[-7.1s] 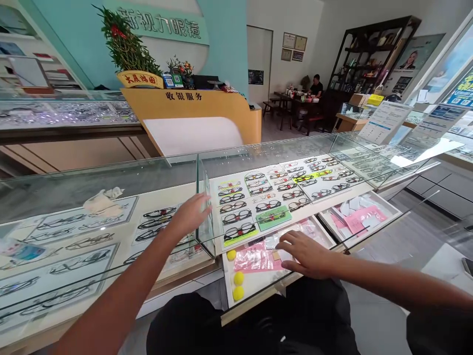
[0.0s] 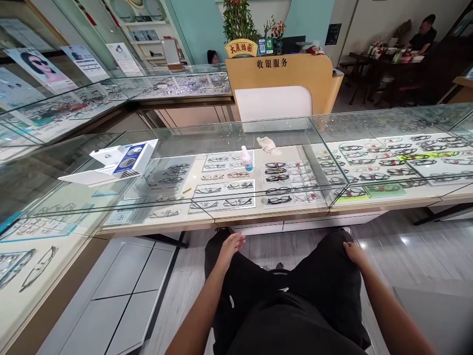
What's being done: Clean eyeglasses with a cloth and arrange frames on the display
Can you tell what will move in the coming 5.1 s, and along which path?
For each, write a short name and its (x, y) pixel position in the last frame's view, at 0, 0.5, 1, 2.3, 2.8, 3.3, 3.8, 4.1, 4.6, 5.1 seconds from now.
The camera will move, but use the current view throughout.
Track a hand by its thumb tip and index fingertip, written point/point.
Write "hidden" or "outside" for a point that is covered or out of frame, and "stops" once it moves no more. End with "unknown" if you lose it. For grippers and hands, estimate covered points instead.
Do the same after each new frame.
white drawer with red and blue tags: (248, 226) (264, 218) (267, 221) (279, 219) stops
clear eyeglass frames with red tag: (303, 194) (303, 194) (303, 194) (307, 191) (308, 192) (310, 194) (326, 223) (320, 183) (321, 178) (320, 178)
left hand: (241, 232)/(241, 234) (252, 216)/(254, 221) (254, 224)/(255, 229) (307, 195)/(305, 192) (307, 194)/(305, 195) (311, 196)/(307, 199) (328, 222)/(323, 223) (325, 182)/(319, 185) (328, 174)/(316, 174) (325, 168)/(312, 169)
right hand: (340, 243)/(344, 245) (338, 242)/(342, 243) (355, 243)/(359, 247) (346, 159)/(357, 151) stops

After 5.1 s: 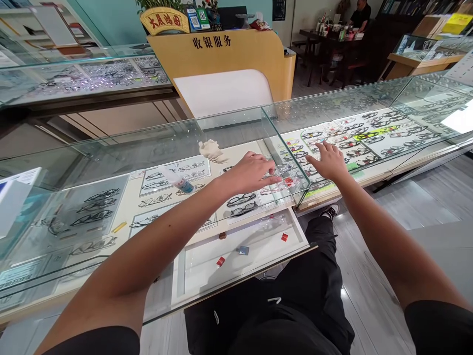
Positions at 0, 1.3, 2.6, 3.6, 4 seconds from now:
clear pinkish eyeglass frames: hidden (265, 170) hidden (270, 156) (272, 160)
left hand: (281, 176)/(269, 177) (265, 179)/(264, 175) unknown

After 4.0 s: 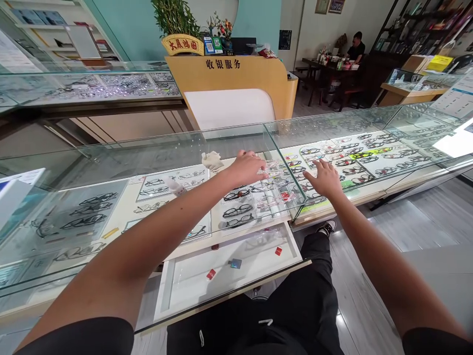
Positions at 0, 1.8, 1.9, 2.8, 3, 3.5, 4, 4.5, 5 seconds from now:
two black eyeglass frames: (237, 216) (237, 216) (237, 216) (237, 216) (237, 216) (237, 216) (242, 215) (243, 215) (249, 265)

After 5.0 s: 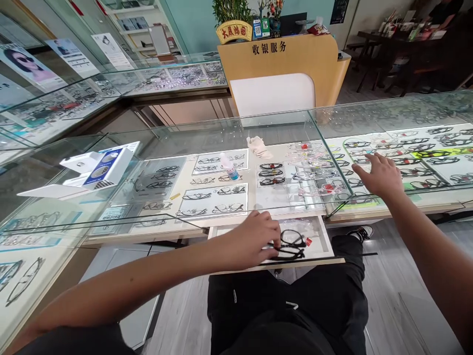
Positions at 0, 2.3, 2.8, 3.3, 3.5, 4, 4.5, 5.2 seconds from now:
two black eyeglass frames: (286, 246) (268, 184) stops
two dark eyeglass frames with yellow and red tags: (271, 177) (271, 172) (274, 188) (279, 210) (281, 234) (293, 173) (264, 163) (264, 145)
left hand: (279, 254)/(275, 252) (274, 180)/(271, 172) unknown

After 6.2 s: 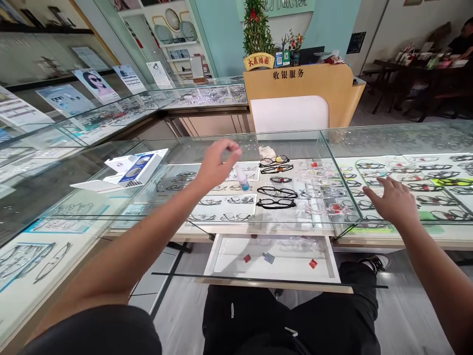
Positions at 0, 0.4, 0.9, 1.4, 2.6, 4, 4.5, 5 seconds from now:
small spray bottle: (242, 178) (242, 175) (201, 165) stops
beige cleaning cloth: (267, 153) (267, 153) (267, 153) (269, 152) (250, 183) (243, 185) stops
dark eyeglass frame with red tag: (281, 179) (281, 179) (281, 179) (281, 179) (281, 179) hidden hidden (275, 217)
left hand: (239, 152)/(239, 153) (246, 180)/(242, 175) (219, 160)/(206, 146) (273, 155)/(269, 151) (250, 183)/(257, 184) (248, 197)/(256, 192) (246, 195)/(255, 193) (243, 188)/(244, 189)
right hand: (364, 186)/(377, 179) (365, 186)/(378, 179) (365, 186)/(377, 180) (364, 185)/(376, 179) (352, 184)/(352, 179) unknown

